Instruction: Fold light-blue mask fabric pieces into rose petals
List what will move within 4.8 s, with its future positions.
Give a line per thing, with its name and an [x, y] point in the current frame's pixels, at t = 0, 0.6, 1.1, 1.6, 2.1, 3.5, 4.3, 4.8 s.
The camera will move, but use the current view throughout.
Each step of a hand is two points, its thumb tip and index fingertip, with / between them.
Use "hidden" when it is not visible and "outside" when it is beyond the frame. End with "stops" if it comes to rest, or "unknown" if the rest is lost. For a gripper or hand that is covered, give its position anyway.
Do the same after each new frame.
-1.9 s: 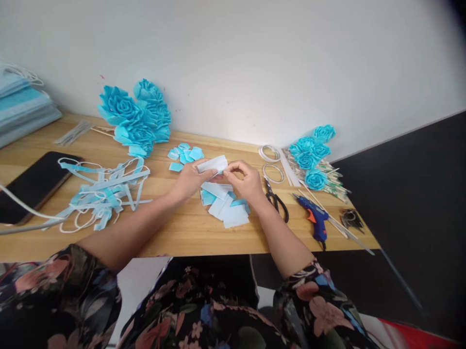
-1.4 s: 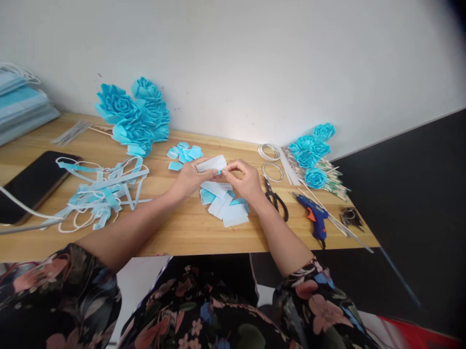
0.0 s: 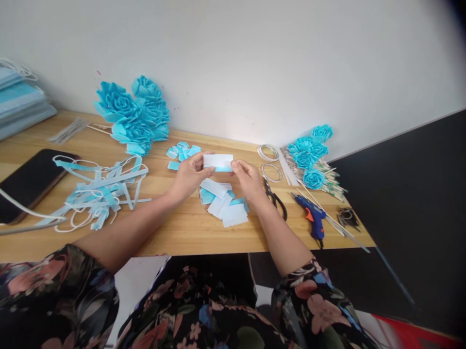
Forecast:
light-blue and white mask fabric piece: [218, 162] [221, 162] [219, 164] [230, 177] [222, 166] [214, 157] [217, 160] [217, 159]
left hand: [217, 169]/[214, 155] [217, 165]/[215, 150] [220, 168]/[211, 179] [225, 183]/[216, 192] [221, 172]/[212, 181] [213, 161]/[210, 167] [221, 169]/[216, 178] [222, 169]/[216, 179]
right hand: [231, 162]/[233, 175] [222, 174]/[222, 175] [226, 167]/[226, 173] [222, 173]/[223, 177] [235, 162]/[225, 168] [231, 168]/[230, 148] [224, 170]/[224, 169] [225, 167]/[229, 167]

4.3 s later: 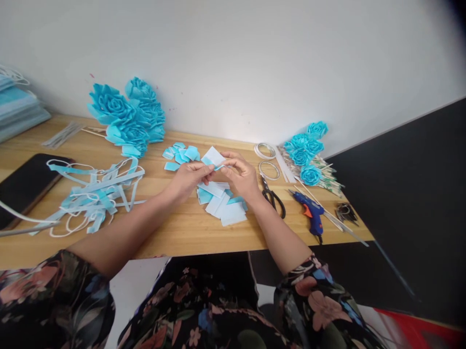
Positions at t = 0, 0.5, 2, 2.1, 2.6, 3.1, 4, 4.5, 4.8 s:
light-blue and white mask fabric piece: [213, 159] [214, 158] [218, 163] [220, 167] [219, 171] [215, 176] [214, 174] [220, 169] [219, 162]
right hand: [221, 169]/[220, 168] [222, 166]/[225, 166] [219, 169]/[220, 168] [220, 168]/[221, 166] [221, 168]/[223, 166] [223, 174]/[220, 174] [225, 166]/[218, 167] [222, 167]/[222, 158] [229, 161]/[229, 153]

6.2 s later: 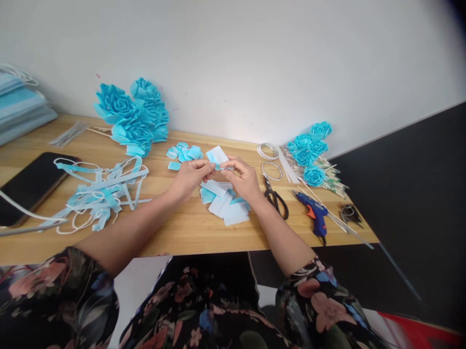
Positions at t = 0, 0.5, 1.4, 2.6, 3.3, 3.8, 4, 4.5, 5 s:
light-blue and white mask fabric piece: [218, 158] [216, 158] [221, 159] [222, 169] [217, 174] stops
right hand: [222, 171]/[221, 170] [224, 166]/[226, 166] [221, 169]/[223, 151] [223, 167]/[224, 164] [227, 172]/[222, 172] [227, 173]/[220, 173] [228, 168]/[220, 163] [220, 170]/[220, 176] [219, 171]/[222, 177]

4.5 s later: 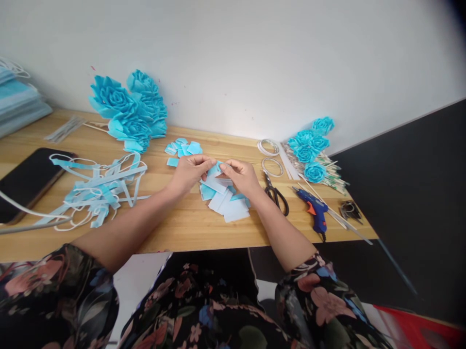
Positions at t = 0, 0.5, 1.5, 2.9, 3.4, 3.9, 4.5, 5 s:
light-blue and white mask fabric piece: [215, 171] [215, 170] [222, 163] [219, 158] [218, 159] [218, 159] [220, 161] [224, 159]
right hand: [220, 166]/[221, 173] [219, 167]/[222, 174] [222, 165]/[229, 174] [222, 165]/[225, 168] [224, 164]/[223, 165] [223, 166]/[223, 166] [223, 166]/[223, 152] [226, 161]/[228, 166]

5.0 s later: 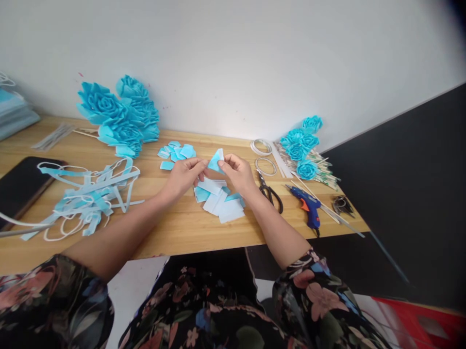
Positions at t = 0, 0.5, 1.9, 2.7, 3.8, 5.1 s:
light-blue and white mask fabric piece: [216, 161] [216, 161] [212, 166] [218, 173] [216, 177] [211, 161]
left hand: [211, 163]/[208, 174] [211, 164]/[208, 172] [212, 169]/[206, 175] [221, 177]/[211, 183] [220, 175]/[209, 183] [214, 165]/[206, 175]
right hand: [219, 163]/[221, 168] [218, 162]/[220, 168] [268, 140]/[264, 146] [234, 180]/[224, 174] [219, 161]/[215, 156] [216, 169]/[217, 168]

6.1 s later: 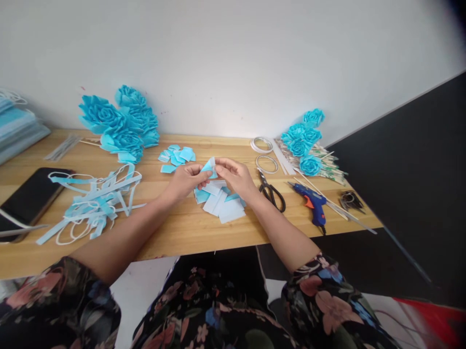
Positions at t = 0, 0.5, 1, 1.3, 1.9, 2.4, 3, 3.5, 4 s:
left hand: [214, 174]/[206, 181] [217, 180]/[209, 185] [216, 176]/[208, 183] [215, 175]/[208, 182] [216, 172]/[208, 180] [217, 175]/[208, 182] [209, 165]/[204, 174] [213, 170]/[206, 179] [212, 171]/[205, 180]

